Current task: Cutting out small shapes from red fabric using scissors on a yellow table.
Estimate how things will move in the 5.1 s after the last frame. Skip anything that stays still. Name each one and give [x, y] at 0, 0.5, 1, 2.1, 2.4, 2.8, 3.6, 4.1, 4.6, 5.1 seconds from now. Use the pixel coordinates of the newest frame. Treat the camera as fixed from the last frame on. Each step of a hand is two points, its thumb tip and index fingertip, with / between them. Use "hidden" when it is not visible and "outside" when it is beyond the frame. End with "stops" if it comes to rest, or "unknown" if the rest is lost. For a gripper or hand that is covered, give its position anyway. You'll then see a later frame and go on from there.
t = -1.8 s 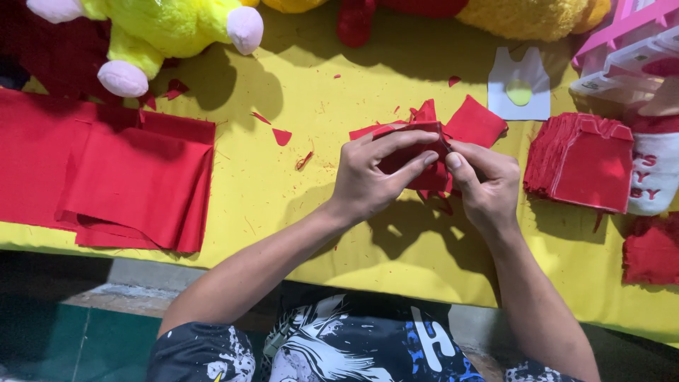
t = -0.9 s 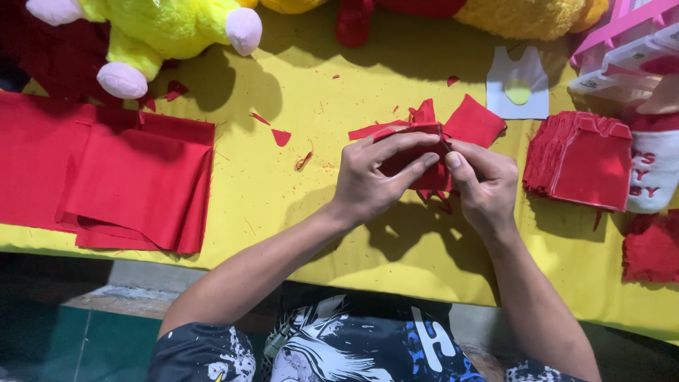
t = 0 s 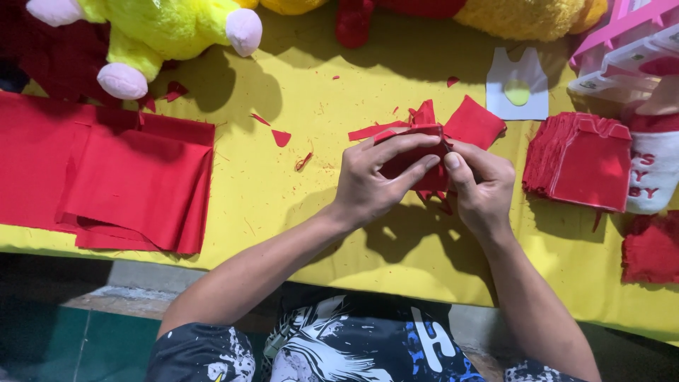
left hand: [437, 158]/[439, 138] [437, 157]/[438, 138] [440, 161]/[441, 142] [443, 166]/[446, 145] [442, 166]/[447, 146] [440, 168]/[447, 146] [443, 172]/[448, 147] [443, 174]/[450, 148] stops

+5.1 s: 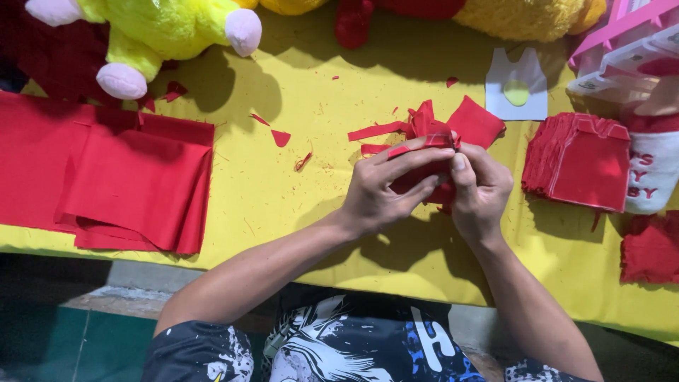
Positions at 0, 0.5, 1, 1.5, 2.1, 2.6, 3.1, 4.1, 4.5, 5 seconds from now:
black thread snips: [456, 147] [456, 147] [449, 148] [464, 159] [464, 163] [473, 163] [449, 157] [449, 151] [450, 150] [446, 154]
left hand: [445, 176]/[452, 151] [442, 177]/[450, 156] [434, 157]/[446, 140] [436, 159]/[440, 135] [434, 160]/[438, 147] [432, 156]/[436, 137] [430, 154]/[436, 130] [439, 165]/[444, 139] stops
right hand: [461, 155]/[444, 146] [461, 154]/[443, 149] [457, 154]/[445, 150] [444, 160]/[446, 156] [449, 169]/[446, 163] [484, 173]/[453, 149] [453, 170]/[437, 157] [456, 157]/[437, 154] [454, 155]/[433, 154] [448, 161]/[432, 158]

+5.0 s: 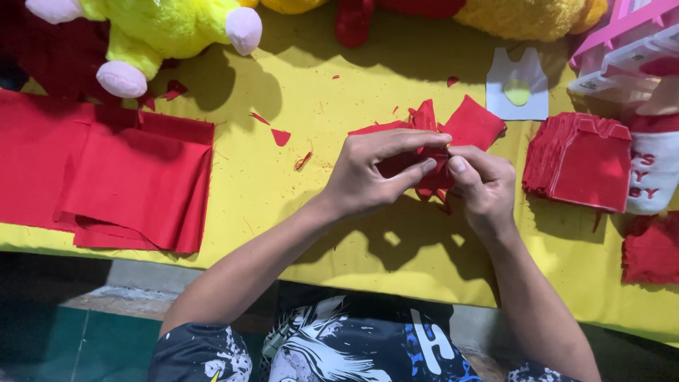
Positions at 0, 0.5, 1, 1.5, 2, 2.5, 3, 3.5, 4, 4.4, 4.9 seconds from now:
red fabric piece with white outline: [416, 166] [413, 183] stops
left hand: [436, 163]/[446, 141] [430, 171]/[445, 153] [421, 179]/[441, 161] [420, 177]/[441, 160] [419, 178]/[440, 159] [421, 181]/[443, 162] [422, 182]/[444, 165] [423, 183]/[444, 166] [423, 183]/[444, 166] [424, 184]/[446, 167] [422, 182]/[444, 161]
right hand: [449, 160]/[432, 157] [447, 167]/[434, 162] [443, 173]/[429, 178] [445, 173]/[433, 181] [445, 174]/[430, 174] [441, 175]/[427, 177] [439, 177]/[429, 176] [440, 175]/[436, 188] stops

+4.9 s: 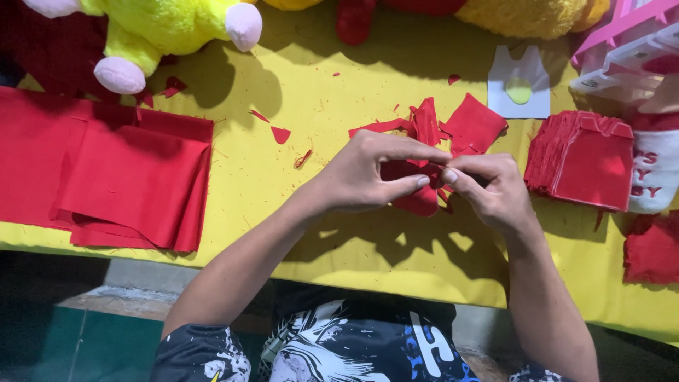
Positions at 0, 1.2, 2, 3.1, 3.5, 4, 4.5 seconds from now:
red fabric piece with white outline: [411, 180] [412, 208] [407, 193] [438, 126] [428, 125] [412, 118] [397, 105]
black thread snips: hidden [459, 172] [474, 163] [509, 143] [493, 148] [482, 144] [434, 157]
left hand: [426, 179]/[448, 157] [432, 196]/[463, 127] [422, 188]/[435, 114] [416, 132]/[404, 53] [443, 166]/[453, 137] [422, 154]/[436, 140] [425, 134]/[428, 113]
right hand: [442, 171]/[438, 185] [433, 188]/[426, 175] [443, 175]/[441, 157] [471, 142]/[477, 141] [457, 145]/[466, 147] [458, 143]/[456, 127] [436, 164]/[424, 144]

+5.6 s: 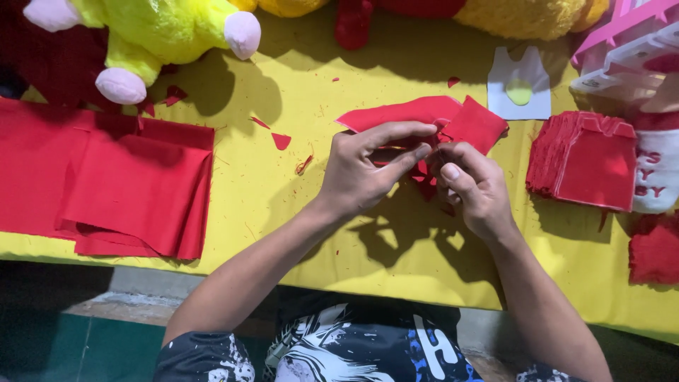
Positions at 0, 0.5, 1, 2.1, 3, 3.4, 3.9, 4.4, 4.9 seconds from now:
red fabric piece with white outline: [402, 117] [405, 119] [407, 114] [413, 102] [415, 103] [415, 107] stops
black thread snips: [434, 162] [434, 163] [435, 158] [439, 140] [442, 142] stops
left hand: [433, 147]/[435, 126] [435, 149]/[438, 126] [440, 146]/[441, 120] [446, 135]/[447, 108] [448, 137]/[448, 109] [451, 141]/[453, 114] [449, 143]/[451, 118] [448, 143]/[451, 116] [456, 143]/[458, 115]
right hand: [450, 165]/[431, 160] [450, 167]/[433, 160] [447, 163]/[427, 160] [452, 149]/[431, 150] stops

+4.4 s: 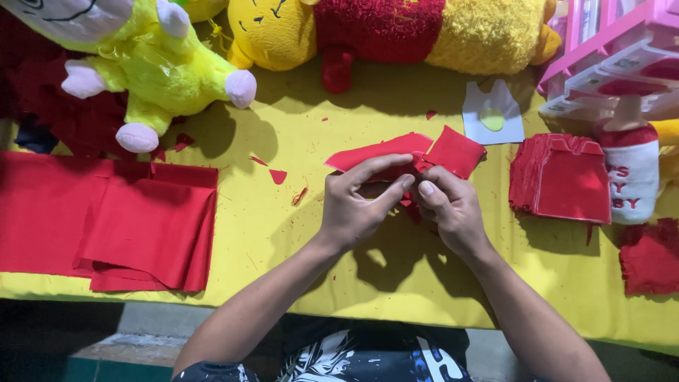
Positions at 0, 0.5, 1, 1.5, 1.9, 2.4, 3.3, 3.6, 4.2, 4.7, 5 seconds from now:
left hand: [412, 179]/[410, 157] [418, 179]/[415, 155] [417, 181]/[412, 154] [416, 181]/[411, 153] [416, 181]/[411, 156] [419, 183]/[415, 157] [424, 187]/[420, 163] [424, 185]/[420, 161] [427, 186]/[422, 163] [425, 189]/[421, 163] [405, 175]/[410, 152]
right hand: [424, 183]/[415, 193] [423, 184]/[415, 195] [423, 183]/[415, 196] [424, 182]/[416, 195] [424, 185]/[412, 193] [426, 185]/[411, 188] [426, 182]/[415, 187] [427, 182]/[414, 188] [427, 182]/[416, 192] [430, 186]/[418, 192] [437, 190]/[423, 189]

